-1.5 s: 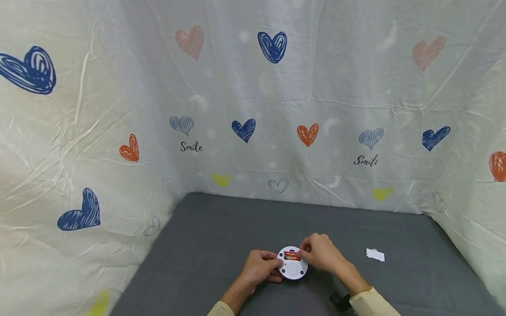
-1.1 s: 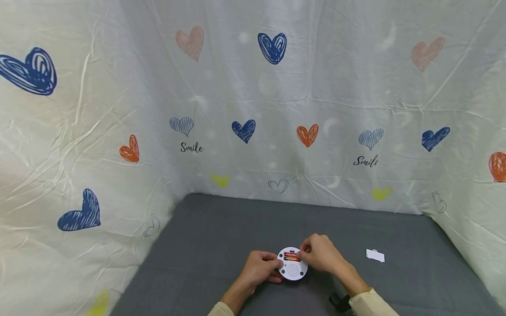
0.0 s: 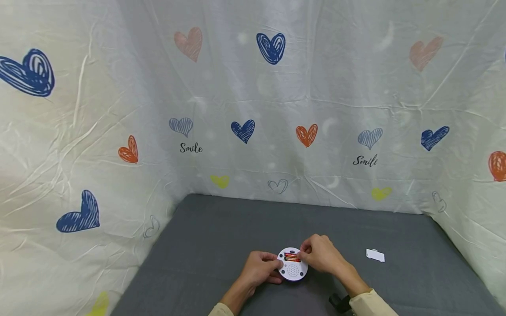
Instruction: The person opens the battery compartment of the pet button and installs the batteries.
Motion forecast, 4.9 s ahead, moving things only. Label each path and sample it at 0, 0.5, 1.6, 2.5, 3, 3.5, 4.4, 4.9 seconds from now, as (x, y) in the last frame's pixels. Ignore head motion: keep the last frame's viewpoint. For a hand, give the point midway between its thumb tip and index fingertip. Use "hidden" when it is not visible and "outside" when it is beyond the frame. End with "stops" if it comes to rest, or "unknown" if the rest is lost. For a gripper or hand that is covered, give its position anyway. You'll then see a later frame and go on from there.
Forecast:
white battery cover: (376, 255) (376, 255) (376, 255) (376, 255) (376, 255) (372, 254) (370, 254) (364, 250)
right hand: (284, 251) (284, 251) (305, 239) (339, 236) (351, 242) (353, 249) (351, 251) (345, 250)

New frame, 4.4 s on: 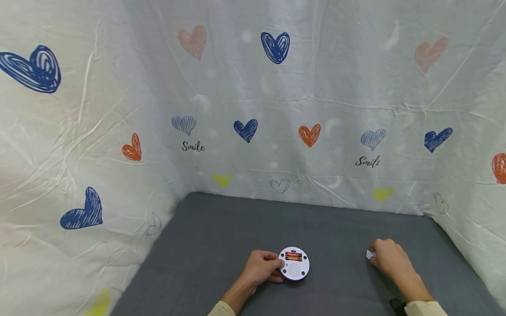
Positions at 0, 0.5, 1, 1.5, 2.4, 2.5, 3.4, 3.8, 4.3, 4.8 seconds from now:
white battery cover: (372, 255) (366, 250) (348, 242) (326, 240) (298, 248) (296, 250) (290, 253) stops
right hand: (352, 251) (346, 251) (329, 242) (310, 239) (280, 246) (279, 247) (275, 252) (275, 252) (278, 248) (282, 249)

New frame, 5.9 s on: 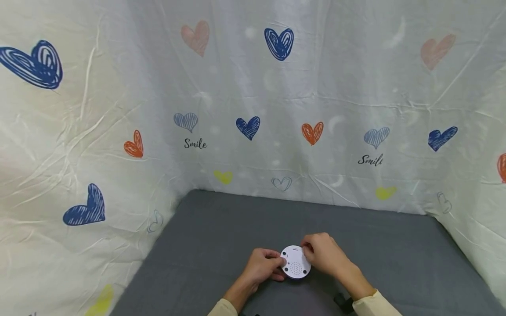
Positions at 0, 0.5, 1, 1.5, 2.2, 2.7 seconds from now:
round pink and white pet button: (296, 262) (296, 262) (295, 261) (296, 250) (297, 240) (298, 248)
white battery cover: (296, 255) (296, 254) (295, 253) (296, 242) hidden hidden
left hand: (270, 257) (270, 257) (270, 255) (270, 243) (272, 236) (274, 239)
right hand: (287, 245) (293, 253) (289, 257) (290, 243) (291, 236) (288, 240)

